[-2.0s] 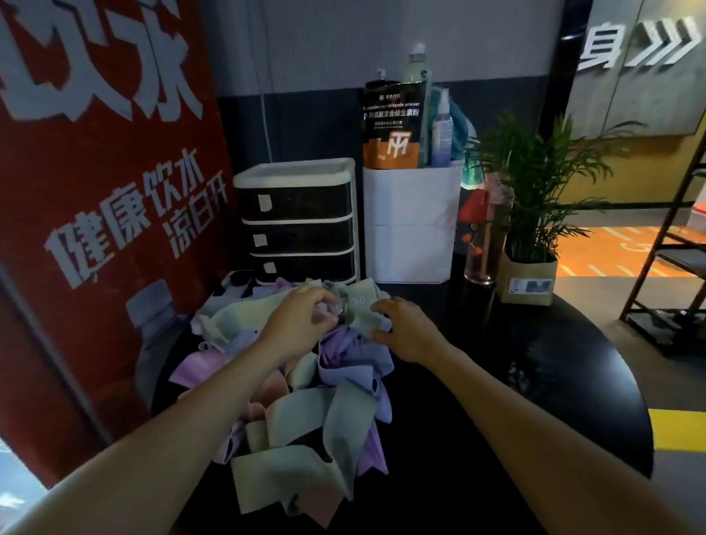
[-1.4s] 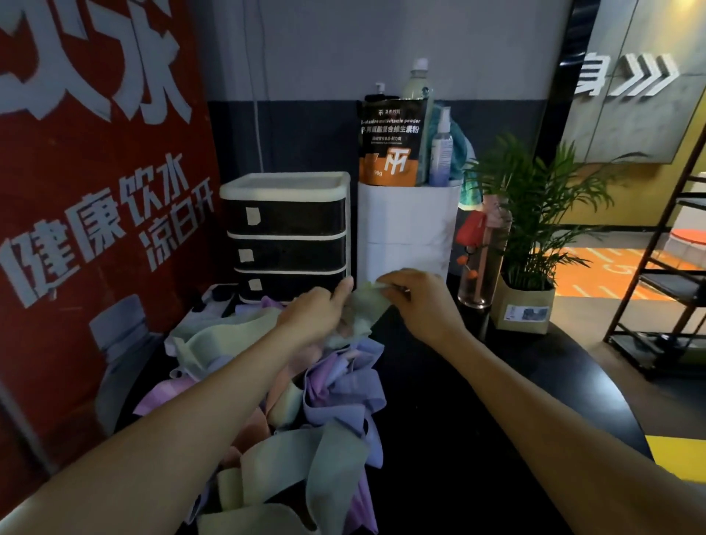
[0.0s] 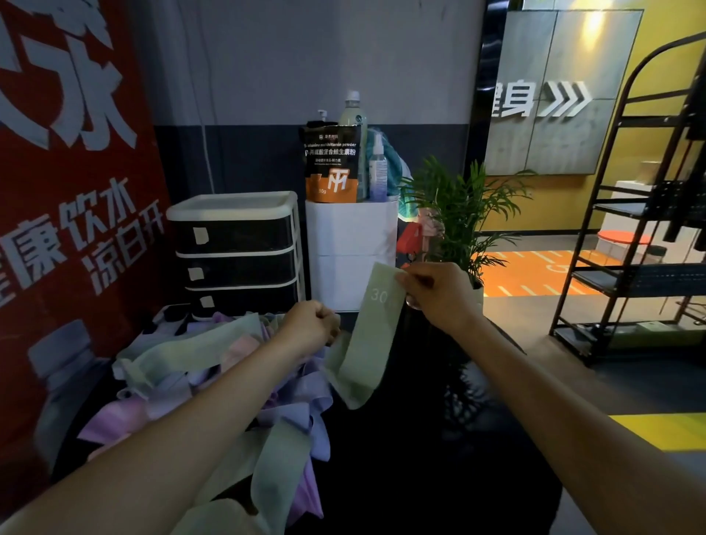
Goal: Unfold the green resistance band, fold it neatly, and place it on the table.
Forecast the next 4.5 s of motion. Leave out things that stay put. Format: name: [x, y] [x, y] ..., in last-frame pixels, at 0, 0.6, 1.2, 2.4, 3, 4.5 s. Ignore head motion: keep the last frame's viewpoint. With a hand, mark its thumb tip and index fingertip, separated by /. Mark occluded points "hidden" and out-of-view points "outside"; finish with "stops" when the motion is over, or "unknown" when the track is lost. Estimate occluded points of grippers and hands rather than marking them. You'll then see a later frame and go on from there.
green resistance band: [368, 340] [424, 366] [439, 349] [450, 362] [408, 361] [408, 361]
left hand: [336, 313]/[337, 324] [422, 302]/[423, 312] [389, 344]/[377, 350] [400, 352]/[404, 337] [268, 331]/[274, 318] [290, 311]/[273, 290]
right hand: [401, 272]/[397, 278] [428, 282]/[426, 280] [516, 335]/[515, 339] [504, 356]/[506, 348] [326, 339]/[331, 330] [322, 230]/[318, 226]

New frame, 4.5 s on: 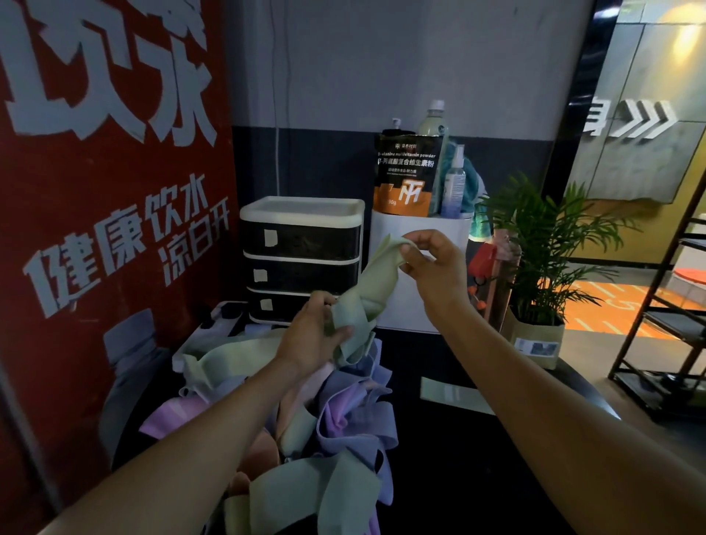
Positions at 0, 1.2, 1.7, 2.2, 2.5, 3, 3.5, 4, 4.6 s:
green resistance band: [373, 289] [408, 286] [399, 301] [419, 279] [419, 284] [427, 299] [423, 284] [430, 289] [372, 393]
green resistance band: hidden hidden hidden hidden [380, 325] [346, 253] [322, 284] [331, 308] [305, 364]
left hand: [356, 328]/[341, 304] [405, 267]/[423, 253] [403, 267]/[425, 264] [407, 307]/[400, 299] [367, 265]/[370, 274] [322, 256]/[335, 251] [295, 267]/[306, 265] [301, 294]/[298, 301] [288, 322]/[298, 324]
right hand: [405, 247]/[404, 242] [443, 266]/[428, 262] [407, 269]/[410, 272] [444, 271]/[439, 279] [455, 269]/[449, 272] [479, 288]/[462, 291] [492, 265]/[483, 250] [509, 278]/[499, 262] [379, 369]/[374, 360]

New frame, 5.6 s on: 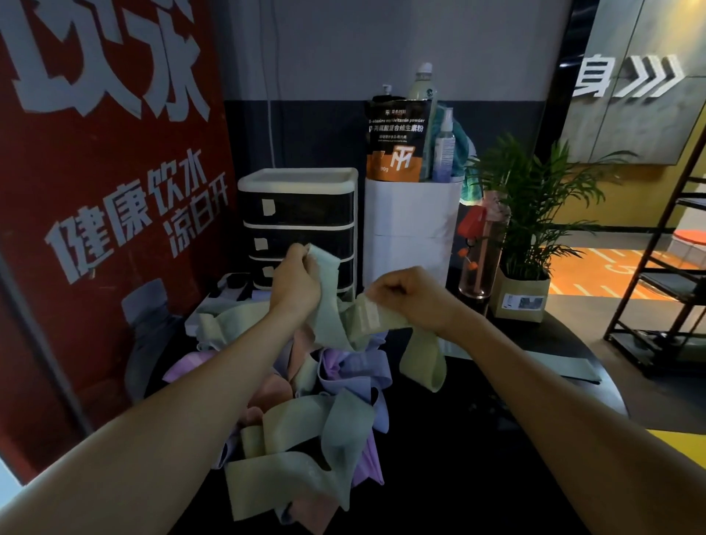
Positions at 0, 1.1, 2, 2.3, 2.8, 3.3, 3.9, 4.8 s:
green resistance band: [397, 325] [483, 334] [483, 328] [506, 312] [496, 292] [528, 276] [522, 292] [513, 349]
green resistance band: [327, 298] [455, 431] stops
left hand: [306, 251]/[309, 260] [438, 280]/[440, 281] [454, 291]/[434, 303] [463, 293]/[439, 300] [490, 227]/[490, 214] [508, 193]/[506, 186] [431, 231]/[427, 229] [413, 335]/[407, 339]
right hand: [364, 295]/[367, 305] [430, 278]/[426, 279] [482, 300]/[486, 298] [498, 273]/[499, 257] [502, 211]/[508, 208] [485, 246]/[479, 234] [564, 347]/[559, 346] [583, 353]/[583, 358]

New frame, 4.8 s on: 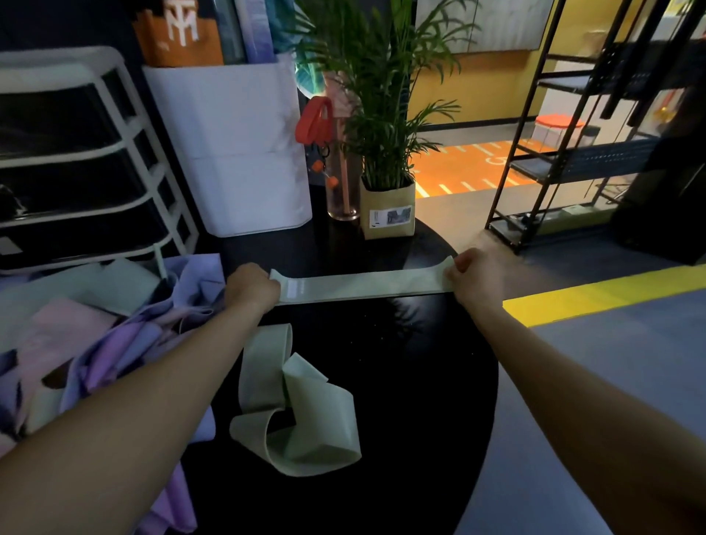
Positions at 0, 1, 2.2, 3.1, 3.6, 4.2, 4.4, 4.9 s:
green resistance band: [364, 285] [358, 287] [330, 336] stops
green resistance band: [298, 408] [298, 408] [312, 366] [190, 388] [210, 299] [222, 297] [213, 293] [217, 325]
left hand: [265, 285]/[260, 291] [301, 281]/[295, 263] [157, 167]/[133, 180] [189, 164]/[146, 155] [88, 140]/[44, 168] [39, 216]/[18, 246] [34, 239]/[12, 268] [33, 248]/[9, 277]
right hand: [450, 262]/[451, 267] [360, 299]/[360, 277] [300, 188]/[285, 186] [173, 231]/[113, 202] [266, 330]/[258, 296] [345, 305]/[358, 314] [338, 295]/[333, 282] [332, 305]/[335, 327]

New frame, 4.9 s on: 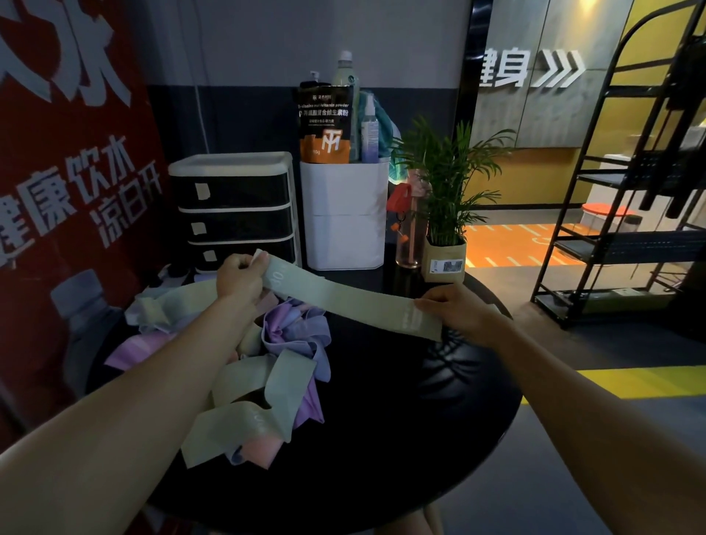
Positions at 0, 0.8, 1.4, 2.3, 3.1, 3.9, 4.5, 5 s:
green resistance band: [351, 302] [382, 327] [407, 323] [437, 262] [434, 299] [425, 307] [423, 305] [439, 309]
left hand: [264, 252]/[257, 263] [337, 261]/[329, 266] [402, 257]/[397, 254] [437, 267]/[440, 250] [370, 284]/[362, 292] [381, 304]/[371, 293] [380, 316]/[381, 292] [307, 285]/[313, 273]
right hand: [414, 303]/[416, 314] [448, 325]/[457, 331] [430, 285]/[430, 281] [442, 191]/[447, 194] [501, 281]/[506, 286] [468, 304]/[474, 289] [432, 315]/[430, 293] [343, 300]/[343, 286]

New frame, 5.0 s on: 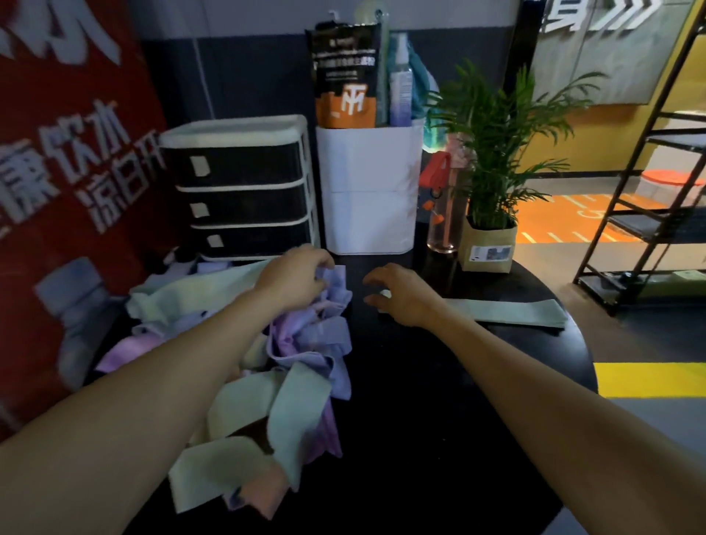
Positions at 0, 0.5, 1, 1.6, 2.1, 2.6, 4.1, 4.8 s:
green resistance band: [280, 277] [272, 276] [288, 249] [341, 199] [380, 238] [399, 223] [457, 307] [454, 309]
left hand: [323, 280]/[330, 265] [243, 284]/[247, 263] [247, 279]/[251, 261] [350, 209]/[339, 186] [393, 149]/[394, 136] [376, 158]/[373, 149] [378, 292]/[383, 295] [390, 313]/[382, 283]
right hand: [366, 299]/[366, 280] [287, 292]/[295, 279] [311, 220]/[305, 232] [366, 170]/[351, 176] [387, 188]/[399, 167] [443, 284]/[460, 289] [559, 304]/[552, 297] [446, 317]/[448, 291]

